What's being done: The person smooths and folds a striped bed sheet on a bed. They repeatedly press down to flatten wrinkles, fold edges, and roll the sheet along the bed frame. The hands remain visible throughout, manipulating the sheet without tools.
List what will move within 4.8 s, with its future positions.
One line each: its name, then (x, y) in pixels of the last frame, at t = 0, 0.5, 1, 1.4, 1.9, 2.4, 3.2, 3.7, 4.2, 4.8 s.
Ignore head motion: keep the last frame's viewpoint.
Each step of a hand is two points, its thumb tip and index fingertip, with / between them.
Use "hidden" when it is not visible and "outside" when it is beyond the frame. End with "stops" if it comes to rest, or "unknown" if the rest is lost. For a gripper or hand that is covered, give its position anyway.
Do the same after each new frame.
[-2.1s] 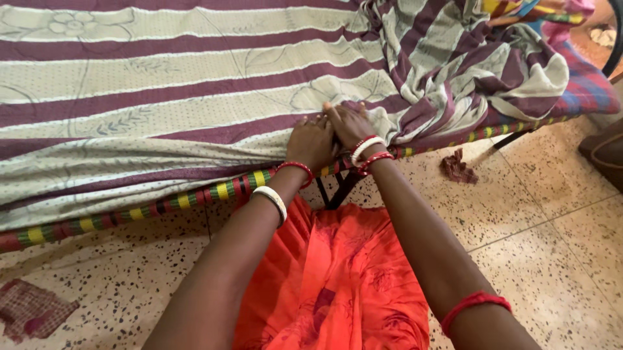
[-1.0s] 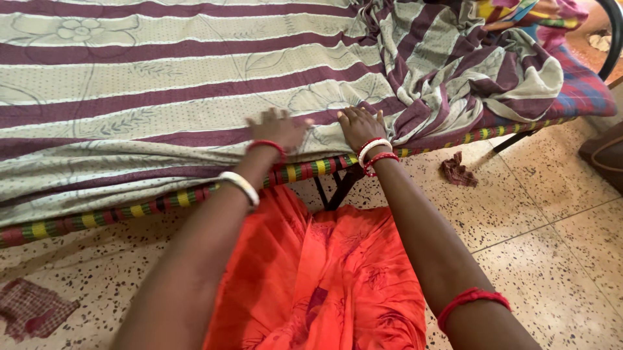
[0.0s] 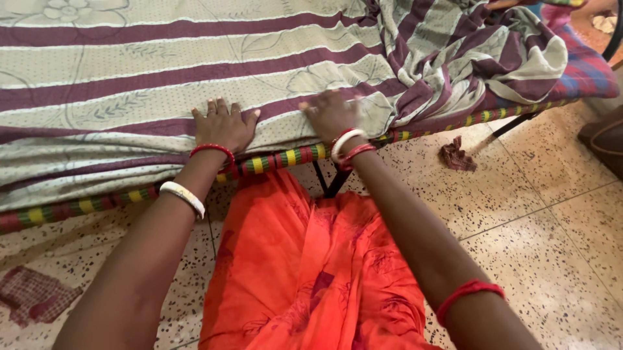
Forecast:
left hand: (255, 113)/(234, 103) (247, 117)/(230, 104) (259, 115)/(242, 105) (323, 114)/(308, 101) (354, 126)/(335, 100) (351, 126)/(333, 100) (349, 124)/(331, 100) (349, 123)/(331, 98) (354, 119)/(335, 96) (354, 120)/(337, 98)
right hand: (303, 114)/(310, 106) (324, 107)/(321, 106) (381, 94)/(388, 91) (327, 115)/(328, 104) (399, 100)/(401, 106) (386, 108)/(394, 105) (424, 103)/(434, 105) (426, 103)/(429, 103) (428, 111)/(421, 108) (435, 117)/(433, 113)

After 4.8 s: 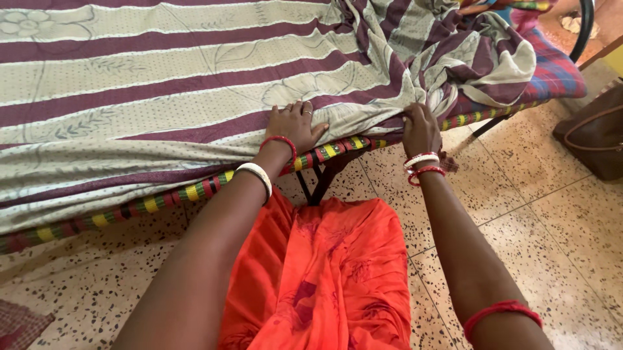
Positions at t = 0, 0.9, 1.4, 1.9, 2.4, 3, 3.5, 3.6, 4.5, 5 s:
left hand: (325, 124)/(307, 102) (373, 122)/(361, 104) (374, 126)/(370, 108) (374, 130)/(371, 108) (362, 123)/(356, 102) (364, 123)/(347, 95) (362, 123)/(348, 93) (359, 122)/(349, 91) (272, 127)/(241, 110) (248, 142)/(213, 122)
right hand: (408, 115)/(405, 112) (406, 130)/(413, 107) (406, 131)/(397, 103) (414, 115)/(409, 106) (404, 114)/(393, 100) (370, 107)/(379, 94) (374, 96)/(384, 89) (357, 97)/(359, 86) (310, 112)/(328, 94) (322, 110)/(329, 95)

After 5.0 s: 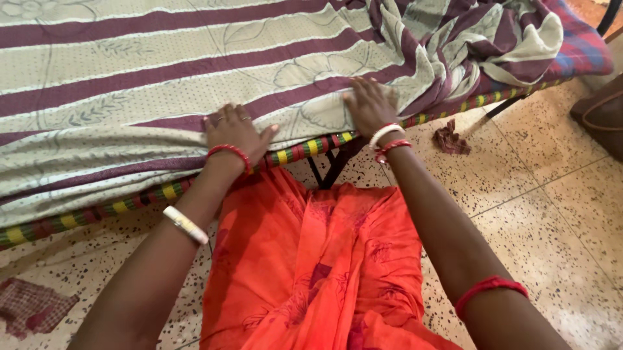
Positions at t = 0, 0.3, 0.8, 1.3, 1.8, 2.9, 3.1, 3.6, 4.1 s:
left hand: (273, 126)/(238, 105) (249, 135)/(219, 116) (247, 147)/(226, 111) (251, 151)/(240, 103) (255, 143)/(243, 103) (264, 133)/(258, 133) (270, 125)/(267, 137) (283, 136)/(263, 119) (287, 137)/(259, 103)
right hand: (346, 94)/(352, 79) (342, 103)/(354, 81) (287, 142)/(291, 92) (283, 137)/(272, 98) (312, 121)/(289, 90) (316, 132)/(294, 95) (312, 135)/(294, 95) (283, 96)/(281, 82) (319, 96)/(319, 83)

